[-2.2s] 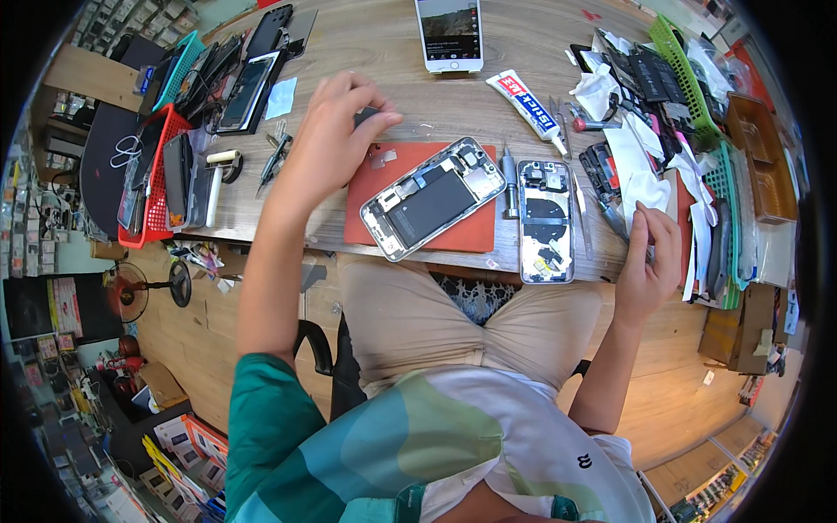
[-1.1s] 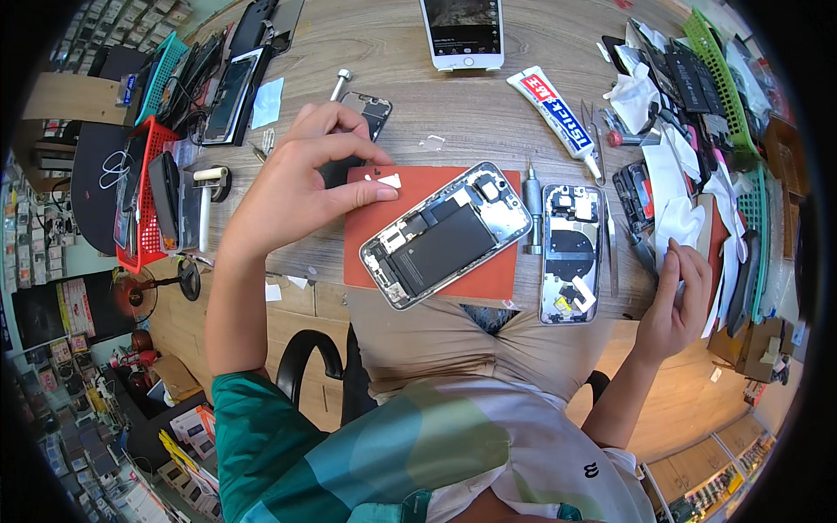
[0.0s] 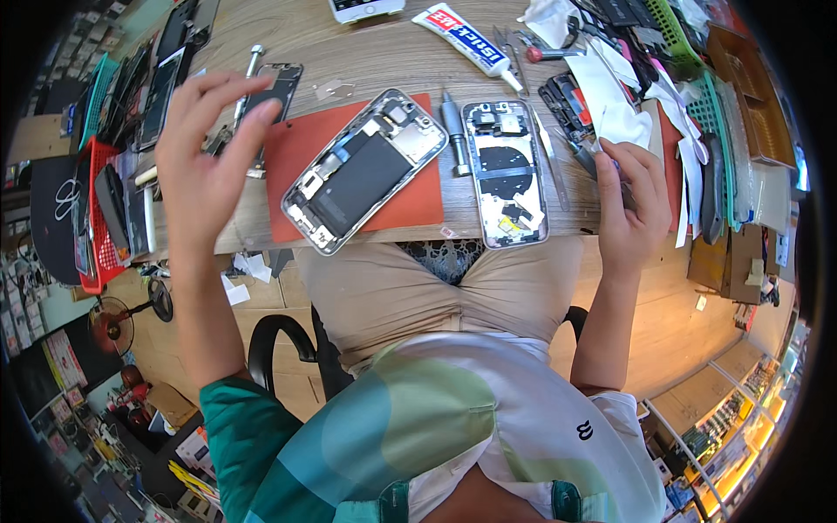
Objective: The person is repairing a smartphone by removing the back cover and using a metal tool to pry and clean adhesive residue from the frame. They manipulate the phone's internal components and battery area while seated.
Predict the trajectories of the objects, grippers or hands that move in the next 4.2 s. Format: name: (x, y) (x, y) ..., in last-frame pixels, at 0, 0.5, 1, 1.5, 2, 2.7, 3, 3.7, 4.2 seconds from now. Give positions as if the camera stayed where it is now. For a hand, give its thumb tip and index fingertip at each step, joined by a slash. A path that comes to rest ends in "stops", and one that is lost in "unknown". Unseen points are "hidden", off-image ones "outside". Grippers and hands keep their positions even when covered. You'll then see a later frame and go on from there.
gray precision screwdriver: (591, 165) (605, 167) (520, 168) (390, 168) (377, 157) (385, 159) (385, 160) (375, 166) (359, 161)
left hand: (264, 118)/(261, 85) (356, 261)/(294, 166) (353, 239)/(325, 173) (350, 252)/(318, 167) (357, 254)/(320, 172) (351, 253)/(324, 178) (351, 253)/(324, 178) (358, 258)/(319, 174) (357, 260)/(319, 174)
right hand: (599, 159)/(606, 145) (606, 172)/(619, 156) (541, 185)/(543, 147) (419, 177)/(398, 151) (409, 162)/(384, 142) (415, 168)/(391, 143) (416, 172)/(393, 148) (408, 176)/(383, 154) (383, 170)/(368, 145)

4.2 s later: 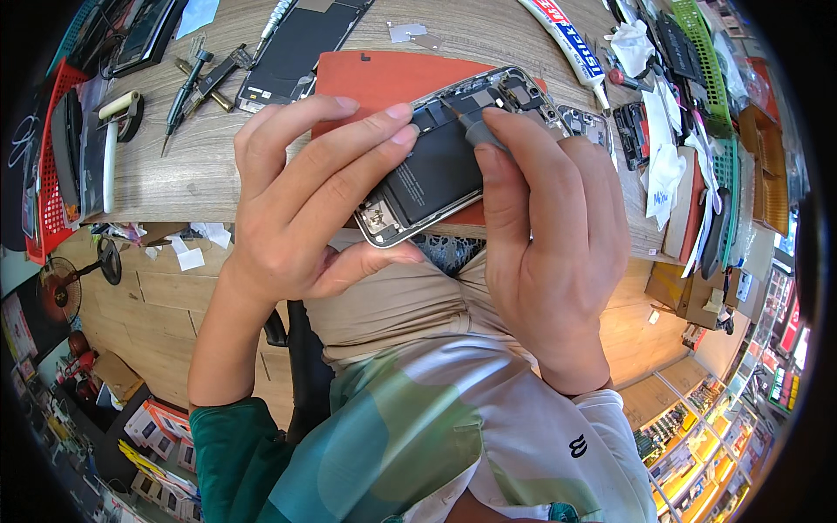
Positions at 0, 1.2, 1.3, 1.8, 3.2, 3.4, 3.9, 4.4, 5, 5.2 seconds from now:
gray precision screwdriver: (481, 135) (487, 156) (488, 153) (477, 135) (493, 133) (482, 137) (478, 139) (475, 138) (476, 139) (482, 139)
right hand: (490, 153)/(497, 120) (490, 175)/(489, 134) (492, 174)/(490, 132) (493, 171)/(485, 132) (498, 161)/(504, 113) (484, 165)/(488, 120) (482, 165)/(486, 122) (482, 167)/(485, 125) (477, 183)/(485, 124) (478, 184)/(482, 119)

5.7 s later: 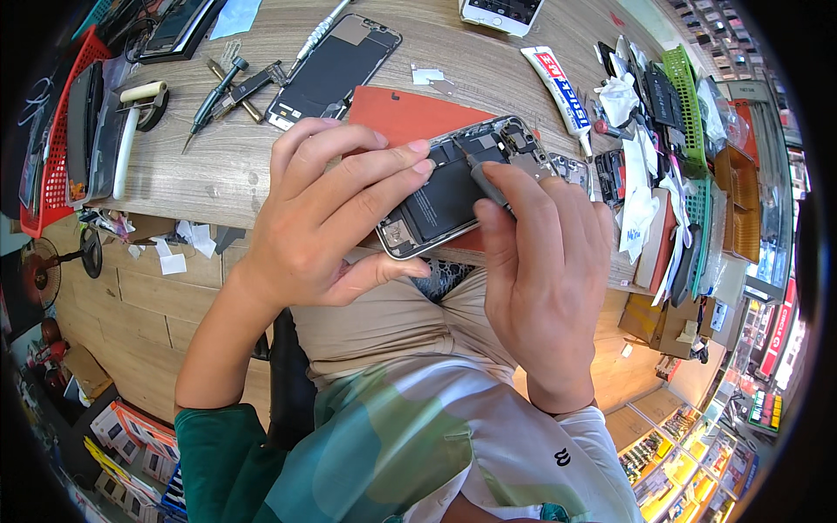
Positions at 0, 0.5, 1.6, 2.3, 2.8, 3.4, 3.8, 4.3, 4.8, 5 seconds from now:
right hand: (487, 214)/(491, 168) (489, 217)/(487, 173) (493, 220)/(489, 172) (496, 218)/(496, 172) (499, 232)/(494, 182) (487, 221)/(485, 170) (490, 221)/(484, 173) (489, 224)/(486, 176) (491, 220)/(487, 173) (496, 218)/(488, 173)

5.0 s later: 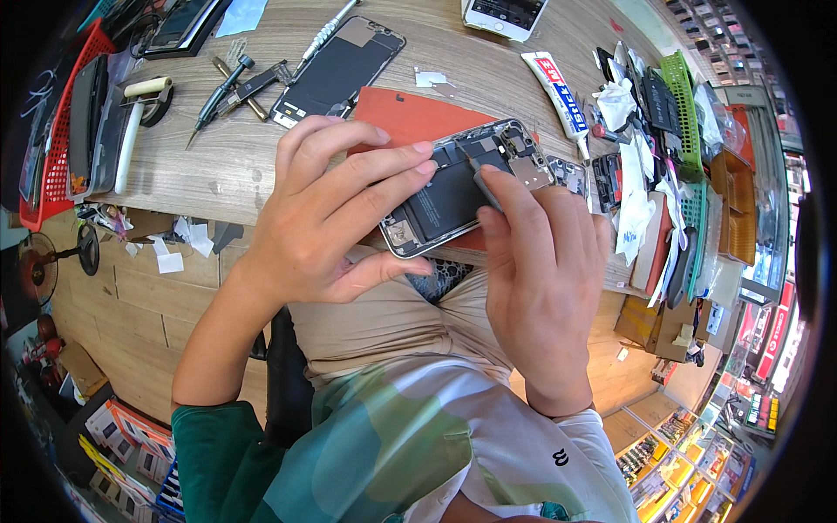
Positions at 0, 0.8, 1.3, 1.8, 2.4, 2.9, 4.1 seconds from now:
gray precision screwdriver: (487, 187) (487, 177) (483, 174) (481, 183) (477, 187) (469, 167) (482, 191)
right hand: (495, 219)/(488, 174) (499, 228)/(483, 191) (488, 219)/(490, 175) (486, 212)/(485, 172) (473, 218)/(484, 171) (476, 215)/(475, 169) (484, 225)/(479, 172)

